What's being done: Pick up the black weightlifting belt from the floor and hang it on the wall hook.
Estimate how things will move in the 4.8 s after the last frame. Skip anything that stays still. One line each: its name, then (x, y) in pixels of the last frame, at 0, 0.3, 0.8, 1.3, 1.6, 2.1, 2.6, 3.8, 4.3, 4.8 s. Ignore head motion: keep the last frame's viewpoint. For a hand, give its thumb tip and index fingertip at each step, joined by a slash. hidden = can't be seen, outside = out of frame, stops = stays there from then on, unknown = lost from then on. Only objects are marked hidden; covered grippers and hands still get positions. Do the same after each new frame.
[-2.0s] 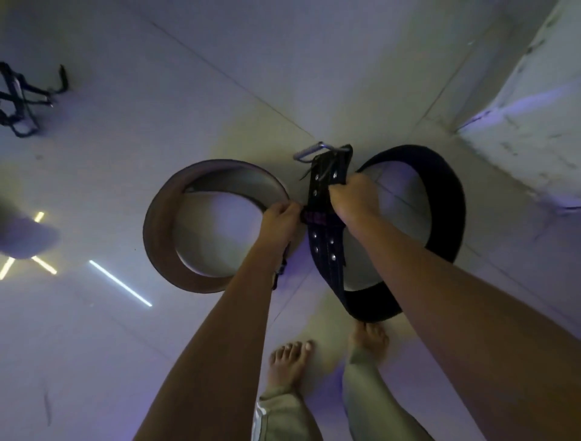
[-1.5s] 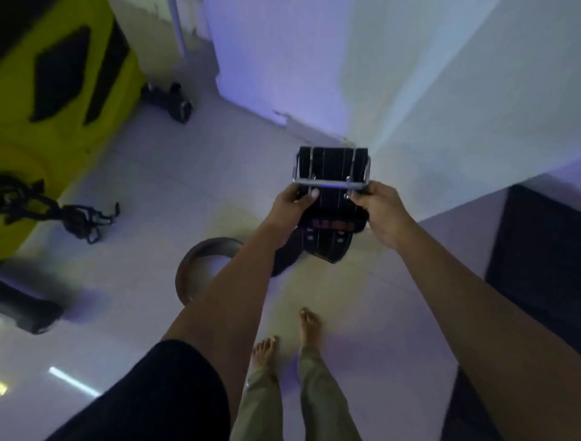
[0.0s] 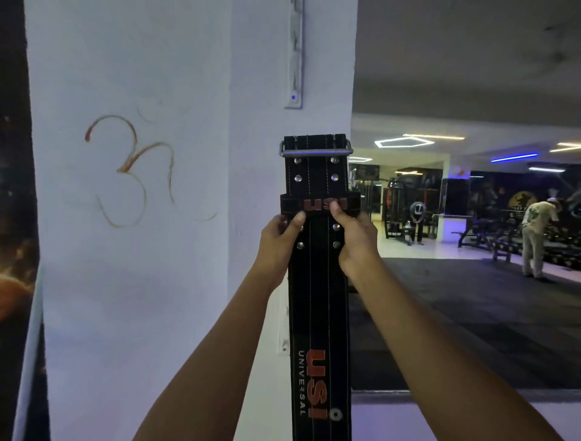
black USI weightlifting belt: (320, 318) (310, 289) (308, 280) (324, 287) (323, 293) (325, 297) (326, 295) (310, 298) (311, 293) (301, 266)
left hand: (303, 213)/(306, 217) (299, 223)/(304, 224) (304, 260)/(306, 249) (311, 294)/(315, 286) (311, 279)/(316, 272) (327, 172)/(326, 172) (325, 165)/(322, 158) (313, 185)/(309, 174) (288, 133)/(286, 113) (264, 96)/(269, 98)
right hand: (329, 204)/(333, 204) (332, 168)/(336, 169) (344, 147)/(348, 151) (350, 142)/(355, 146) (351, 151)/(356, 155) (346, 162)/(346, 162) (339, 258)/(335, 250) (333, 142)/(343, 146) (323, 160)/(326, 158) (305, 135)/(317, 122)

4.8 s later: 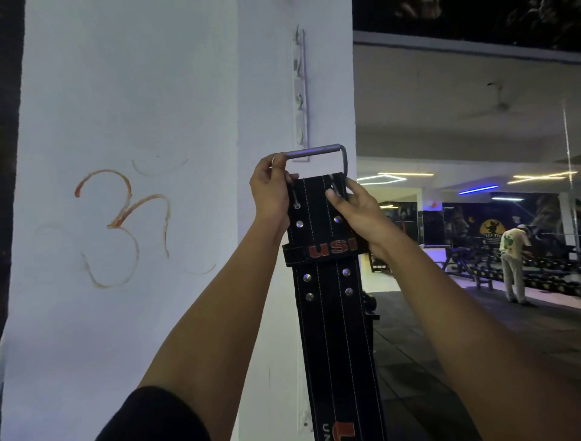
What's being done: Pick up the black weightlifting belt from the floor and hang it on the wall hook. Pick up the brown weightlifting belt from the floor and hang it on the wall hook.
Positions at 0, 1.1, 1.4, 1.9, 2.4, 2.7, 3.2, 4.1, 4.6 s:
black USI weightlifting belt: (334, 332) (306, 279) (305, 307) (296, 362) stops
left hand: (282, 155)/(288, 157) (287, 147)/(282, 152) (292, 188)/(279, 190) (293, 313)/(291, 309) outside outside unknown
right hand: (326, 191)/(332, 177) (318, 156)/(320, 158) (333, 188)/(330, 189) (336, 309)/(334, 301) outside outside unknown

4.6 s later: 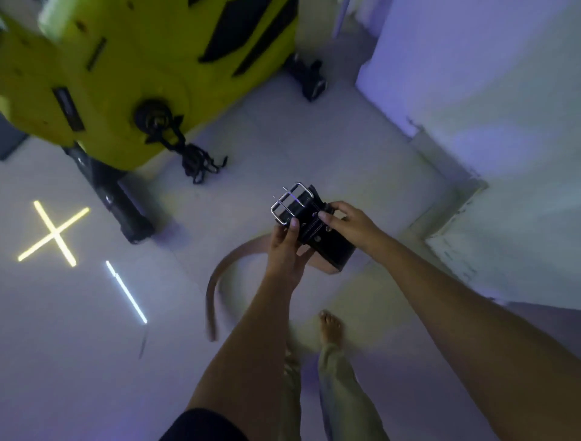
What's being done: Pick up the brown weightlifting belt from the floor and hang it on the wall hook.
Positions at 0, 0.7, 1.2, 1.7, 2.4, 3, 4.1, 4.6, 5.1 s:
brown Rishi Fitness weightlifting belt: (318, 246) outside hidden hidden hidden hidden hidden hidden hidden

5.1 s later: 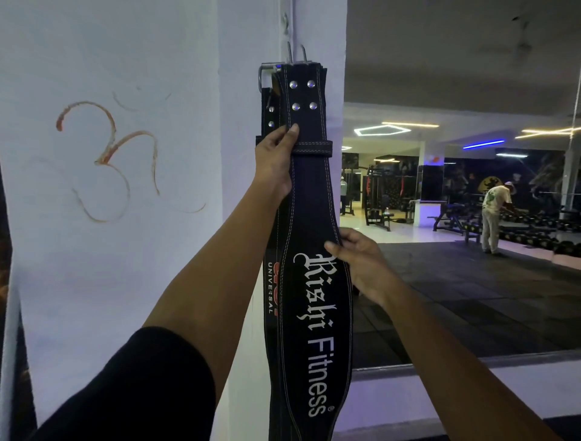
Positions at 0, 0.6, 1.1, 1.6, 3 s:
brown Rishi Fitness weightlifting belt: (313, 273) (304, 273) (297, 266) (289, 262) (298, 187)
left hand: (299, 130)/(302, 129) (297, 137)/(298, 136) (292, 147)/(299, 145) (262, 91)/(271, 100) (268, 31)/(266, 33)
right hand: (322, 251)/(323, 235) (317, 155)/(307, 170) (301, 96)/(301, 97) (296, 81)/(294, 89) (295, 25)/(306, 28)

